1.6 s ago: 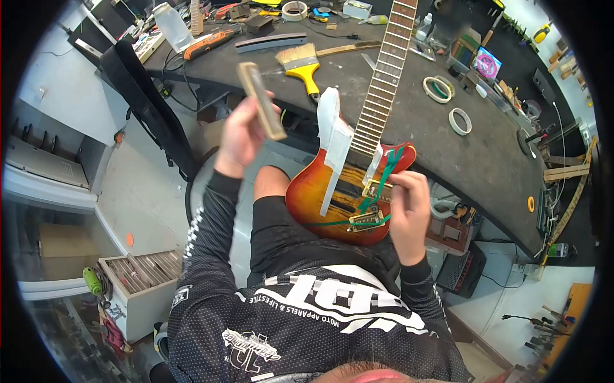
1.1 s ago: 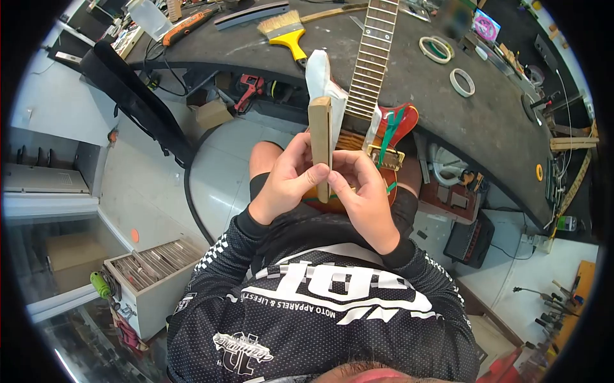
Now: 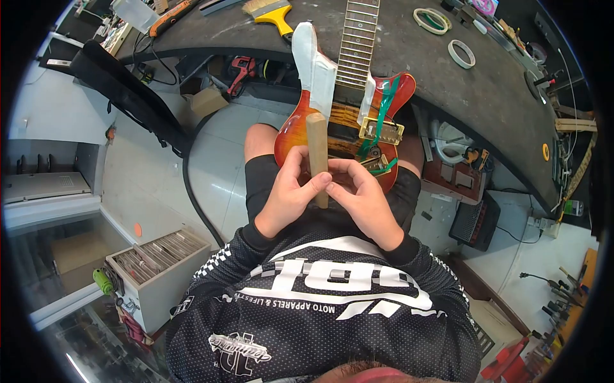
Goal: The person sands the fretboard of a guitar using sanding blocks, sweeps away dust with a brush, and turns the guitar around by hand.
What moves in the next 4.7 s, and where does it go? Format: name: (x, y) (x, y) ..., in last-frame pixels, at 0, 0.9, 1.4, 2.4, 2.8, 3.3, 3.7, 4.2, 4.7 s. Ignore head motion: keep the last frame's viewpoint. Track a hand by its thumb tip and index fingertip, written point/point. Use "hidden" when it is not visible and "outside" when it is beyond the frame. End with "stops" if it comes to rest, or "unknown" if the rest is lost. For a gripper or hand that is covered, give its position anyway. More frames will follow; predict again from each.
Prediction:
wooden sanding block with file insert: (318, 158) (327, 169) (324, 164) (340, 178) (338, 176) (323, 118) (321, 58) (336, 52) (340, 33)
left hand: (328, 175)/(321, 154) (334, 182)/(329, 165) (331, 171)/(333, 159) (334, 172)/(350, 157) (331, 169)/(344, 146) (321, 135)/(315, 97) (331, 76)/(310, 45) (342, 72)/(325, 33) (345, 52)/(327, 14)
right hand: (326, 183)/(327, 164) (328, 193)/(337, 182) (330, 190)/(340, 179) (351, 154)/(349, 144) (347, 151)/(343, 142) (337, 101)/(328, 73) outside unknown

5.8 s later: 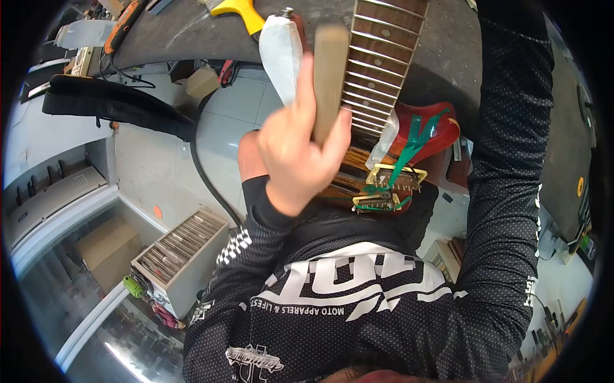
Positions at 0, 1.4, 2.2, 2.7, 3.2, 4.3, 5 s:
wooden sanding block with file insert: (329, 86) (332, 58) (324, 91) (333, 39) outside hidden outside
left hand: (343, 110)/(307, 56) (351, 78)/(313, 16) (344, 107)/(307, 52) (356, 64)/outside outside unknown

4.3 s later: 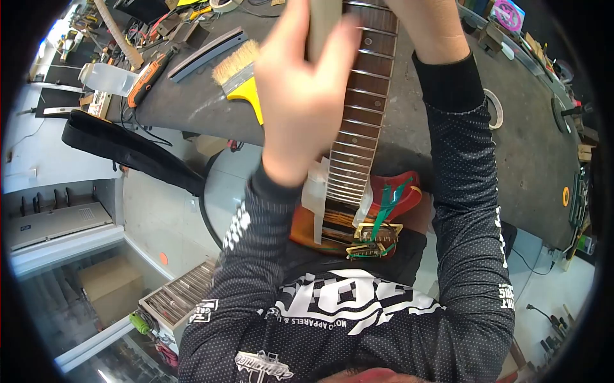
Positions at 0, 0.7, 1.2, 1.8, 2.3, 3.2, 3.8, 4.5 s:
wooden sanding block with file insert: (324, 21) (321, 62) (318, 57) hidden outside hidden hidden hidden
red sunburst electric guitar: hidden (349, 179) (344, 180) (342, 182) (361, 179) (378, 176) (392, 172) (385, 177)
left hand: (351, 37)/outside (337, 87)/(303, 22) (334, 84)/(298, 17) unknown

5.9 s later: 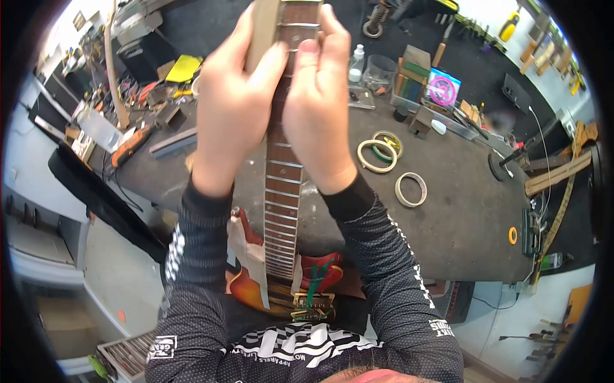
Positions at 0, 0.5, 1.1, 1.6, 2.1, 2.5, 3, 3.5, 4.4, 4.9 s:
wooden sanding block with file insert: (264, 29) (265, 34) (257, 156) (255, 196) (257, 184) (156, 91) (154, 162) (157, 177) stops
red sunburst electric guitar: (280, 257) (270, 261) (269, 258) (270, 257) (266, 257) (261, 263) (261, 271) (268, 275) (275, 272) (274, 272)
yellow-handled paintbrush: (187, 172) (187, 172) (187, 172) (187, 172) (187, 172) (187, 172) (187, 172) (144, 208) (87, 100) (108, 231)
left hand: (282, 43)/(277, 10) (284, 35)/(275, 9) (265, 177)/(241, 126) (265, 202)/(239, 156) (266, 202)/(241, 155) (171, 104)/(161, 79) (158, 173)/(147, 166) (195, 183)/(202, 173) (138, 54)/(142, 39) (164, 178)/(161, 172)
right hand: (316, 34)/outside (313, 35)/(312, 4) (308, 43)/(311, 13) (308, 44)/(311, 20) (306, 45)/(302, 17) (296, 48)/(302, 23) (297, 129)/(281, 132) (284, 156)/(297, 109) (280, 226)/(291, 184) (279, 241)/(288, 199)

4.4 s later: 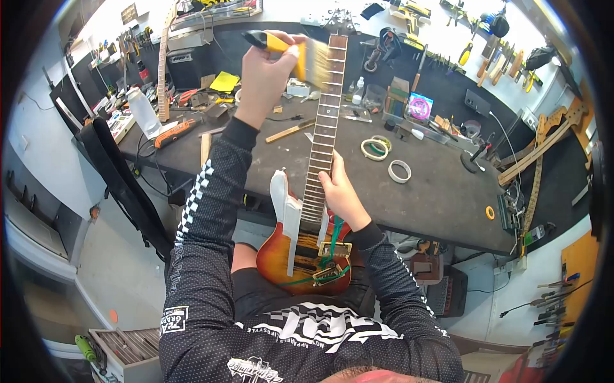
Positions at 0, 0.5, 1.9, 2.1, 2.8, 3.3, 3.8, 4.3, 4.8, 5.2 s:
red sunburst electric guitar: (313, 211) (312, 212) (311, 214) (313, 228) (345, 263) (380, 271) (387, 272) (396, 272) (403, 278) (401, 284)
yellow-handled paintbrush: (296, 56) (284, 100) (222, 163) (232, 159) (239, 158) stops
left hand: (299, 52)/(298, 47) (287, 108)/(289, 103) (234, 180)/(238, 169) (247, 171)/(253, 163) (296, 269)/(293, 228) (310, 293)/(305, 252) (311, 294)/(305, 253) (316, 295)/(309, 253) (317, 299)/(310, 259) (314, 301)/(312, 266)
right hand: (321, 172)/(328, 147) (319, 184)/(325, 157) (324, 166)/(313, 172) (332, 181)/(320, 187) (393, 239)/(368, 219) (503, 231)/(484, 184) (518, 228)/(505, 173) (534, 222)/(536, 162) (546, 224)/(572, 165) (547, 243)/(580, 177)

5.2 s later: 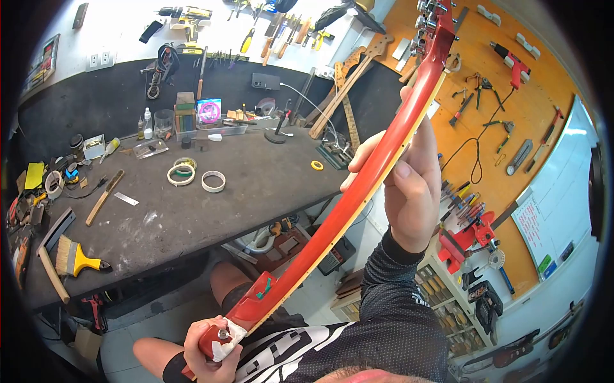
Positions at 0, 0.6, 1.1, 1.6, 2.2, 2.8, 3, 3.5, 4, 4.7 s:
red sunburst electric guitar: (286, 282) (291, 286) (298, 288) (295, 288) (277, 287) (261, 293) (257, 293) (252, 291) (249, 292) (256, 294)
right hand: (399, 160)/(404, 91) (408, 172)/(411, 97) (411, 172)/(414, 101) (411, 171)/(410, 102) (396, 156)/(390, 96) (387, 150)/(374, 97) (382, 146)/(369, 95) (378, 141)/(361, 96) (374, 145)/(355, 101) (383, 150)/(360, 104)

